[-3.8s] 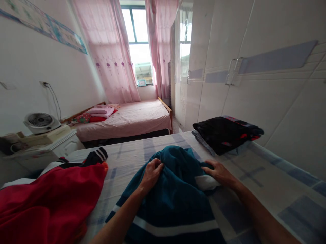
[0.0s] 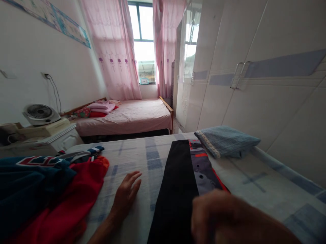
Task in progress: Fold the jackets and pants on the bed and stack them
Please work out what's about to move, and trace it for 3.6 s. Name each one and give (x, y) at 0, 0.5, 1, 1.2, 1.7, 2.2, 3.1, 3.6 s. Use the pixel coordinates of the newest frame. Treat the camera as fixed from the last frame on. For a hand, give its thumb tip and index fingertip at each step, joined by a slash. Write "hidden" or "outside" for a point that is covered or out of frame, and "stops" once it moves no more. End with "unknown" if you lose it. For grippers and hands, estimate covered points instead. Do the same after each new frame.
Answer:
black and grey top with red print: (183, 186) (188, 193) (160, 179) (163, 181) (164, 186) (166, 186) (168, 181) (147, 177)
left hand: (140, 180)/(143, 174) (171, 180)/(173, 184) (115, 148)/(106, 155) (102, 171)/(98, 175) (140, 169)/(140, 174) (160, 173)/(162, 177) (152, 156)/(153, 159) (85, 140)/(88, 138)

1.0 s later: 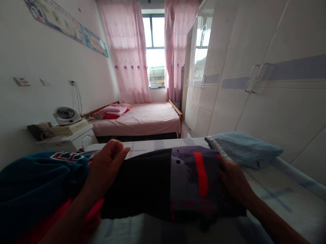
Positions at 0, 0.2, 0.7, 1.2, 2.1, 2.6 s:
black and grey top with red print: (171, 183) (172, 185) (172, 191) (175, 190) (179, 187) (156, 180)
left hand: (130, 149)/(122, 155) (117, 169)/(113, 174) (150, 171)/(150, 176) (169, 177)/(171, 182) (163, 159)/(164, 162) (105, 141)/(107, 139)
right hand: (210, 162)/(207, 163) (229, 163)/(229, 168) (208, 167)/(203, 167) (209, 219)/(204, 223) (176, 183)/(171, 178) (199, 167)/(195, 167)

